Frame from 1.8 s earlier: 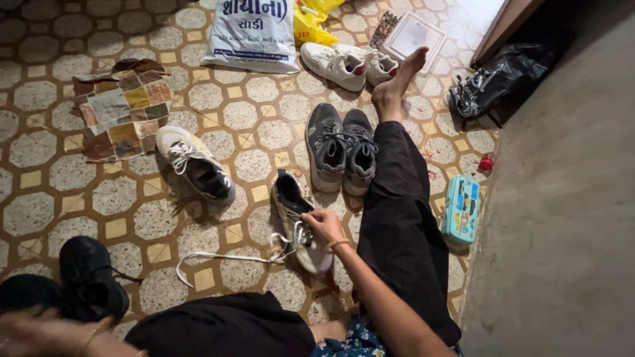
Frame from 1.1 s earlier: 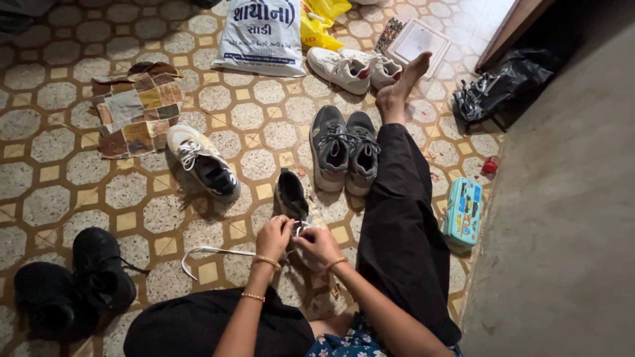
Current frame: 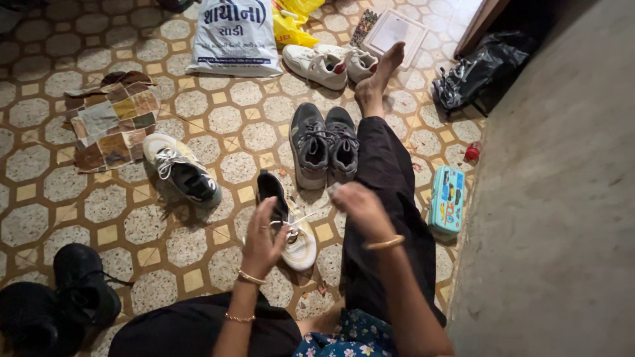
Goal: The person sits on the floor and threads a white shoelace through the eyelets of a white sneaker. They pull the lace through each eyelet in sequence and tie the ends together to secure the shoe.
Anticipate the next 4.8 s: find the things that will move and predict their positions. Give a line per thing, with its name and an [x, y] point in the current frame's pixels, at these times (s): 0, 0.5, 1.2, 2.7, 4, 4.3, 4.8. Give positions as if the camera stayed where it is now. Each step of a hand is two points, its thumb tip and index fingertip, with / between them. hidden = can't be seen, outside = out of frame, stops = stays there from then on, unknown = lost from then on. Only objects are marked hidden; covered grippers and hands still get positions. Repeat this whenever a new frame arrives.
white shoelace: [298, 220] [298, 230] [292, 231] [293, 233] [286, 234] [288, 234] [298, 233]
left hand: [288, 227]/[277, 201] [292, 240]/[288, 210] [288, 216]/[279, 201] [290, 222]/[289, 219] [283, 221]/[279, 217] [286, 223]/[282, 216] [294, 225]/[292, 215]
right hand: [344, 192]/[337, 198] [311, 229]/[315, 227] [293, 217]/[283, 206] [295, 214]/[295, 207] [291, 213]/[290, 205] [291, 214]/[287, 201] [305, 226]/[306, 221]

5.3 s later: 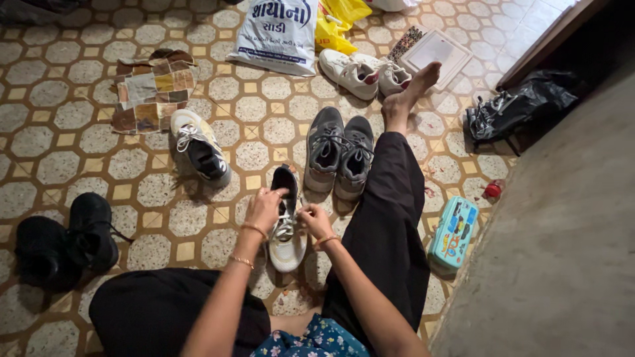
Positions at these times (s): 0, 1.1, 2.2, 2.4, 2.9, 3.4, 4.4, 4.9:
left hand: [278, 199]/[284, 194] [259, 229]/[260, 229] [251, 226]/[250, 215] [266, 220]/[270, 204] [266, 218]/[269, 208] [265, 214]/[264, 204] [278, 221]/[270, 215] [266, 212]/[264, 211]
right hand: [301, 212]/[301, 213] [331, 201]/[327, 202] [396, 180]/[395, 181] [310, 212]/[308, 201] [286, 219]/[285, 213] [281, 214]/[281, 210] stops

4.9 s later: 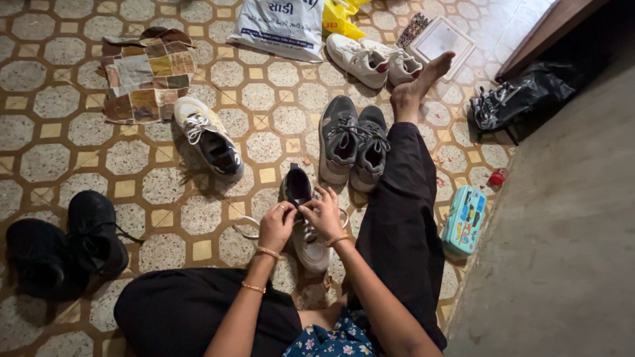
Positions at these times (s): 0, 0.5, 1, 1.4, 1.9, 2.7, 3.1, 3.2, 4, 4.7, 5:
white and cream sneaker: [305, 220] [307, 220] [308, 220] [315, 216] [315, 216] [313, 222] [311, 227] [310, 222] [280, 178] stops
white shoelace: [306, 226] [270, 215] [261, 223] [289, 219] [336, 222] [308, 230] [305, 233] [305, 227] [278, 181] stops
left hand: [293, 208]/[291, 207] [87, 224]/[84, 229] [111, 217]/[100, 220] [298, 231]/[292, 221] [324, 227]/[333, 228] [316, 226]/[307, 225] [310, 231]/[304, 232] [301, 215]/[299, 216] [272, 162]/[269, 162] [276, 164]/[272, 165] [276, 166]/[271, 165]
right hand: [303, 209]/[305, 205] [303, 208]/[307, 207] [317, 204]/[317, 203] [356, 193]/[339, 192] [365, 188]/[335, 182] [310, 210]/[309, 218] [310, 212]/[309, 219] [308, 210]/[309, 215] [287, 172]/[288, 175] [287, 172]/[285, 178] [285, 174]/[282, 175]

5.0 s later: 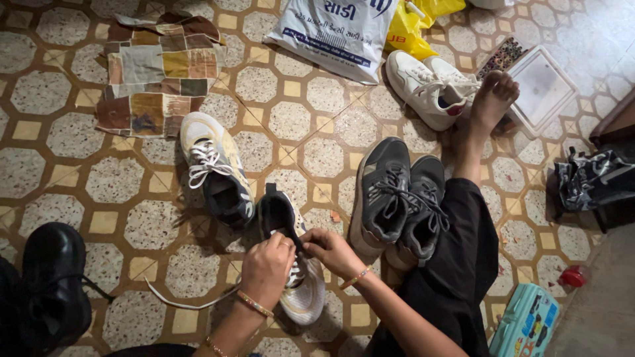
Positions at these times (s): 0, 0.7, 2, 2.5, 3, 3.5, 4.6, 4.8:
white and cream sneaker: [292, 257] [294, 251] [298, 250] [299, 249] [301, 259] [301, 275] [303, 288] [306, 286]
white shoelace: [294, 266] [296, 252] [302, 256] [303, 256] [301, 281] [300, 293] [301, 293] [306, 294]
left hand: [295, 249]/[289, 246] [282, 235]/[288, 225] [269, 253]/[261, 250] [283, 250]/[287, 232] [301, 274]/[308, 264] [300, 306]/[310, 295] [288, 294]/[299, 287] [287, 291]/[299, 280]
right hand: [304, 247]/[300, 245] [353, 204]/[350, 206] [321, 237]/[327, 232] [313, 252]/[315, 253] [319, 259]/[301, 274] [311, 288]/[301, 289] [303, 298]/[308, 285] [340, 287]/[328, 278]

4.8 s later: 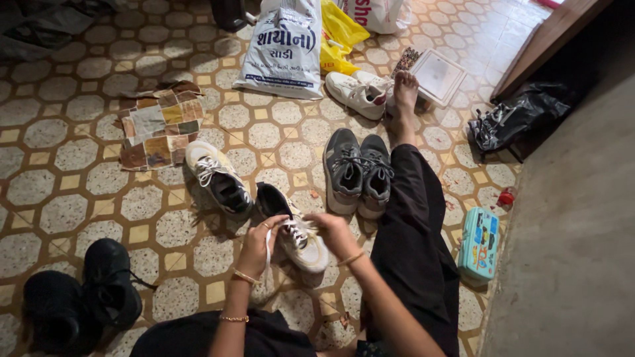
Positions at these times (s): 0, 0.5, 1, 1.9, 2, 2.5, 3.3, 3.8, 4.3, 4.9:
left hand: [276, 226]/[282, 216] [238, 233]/[242, 220] [280, 226]/[277, 223] [285, 223]/[282, 222] [284, 220]/[284, 220] [281, 226]/[285, 216] [288, 223]/[283, 215] [285, 216]/[281, 217] [288, 221]/[281, 215] [282, 219]/[279, 210]
right hand: [319, 225]/[307, 218] [367, 225]/[364, 210] [299, 223]/[301, 219] [298, 222]/[298, 217] [296, 222]/[298, 218] [297, 216]/[295, 217] [288, 214]/[286, 209] [293, 217]/[289, 209] [292, 214]/[290, 209] [287, 215]/[286, 214]

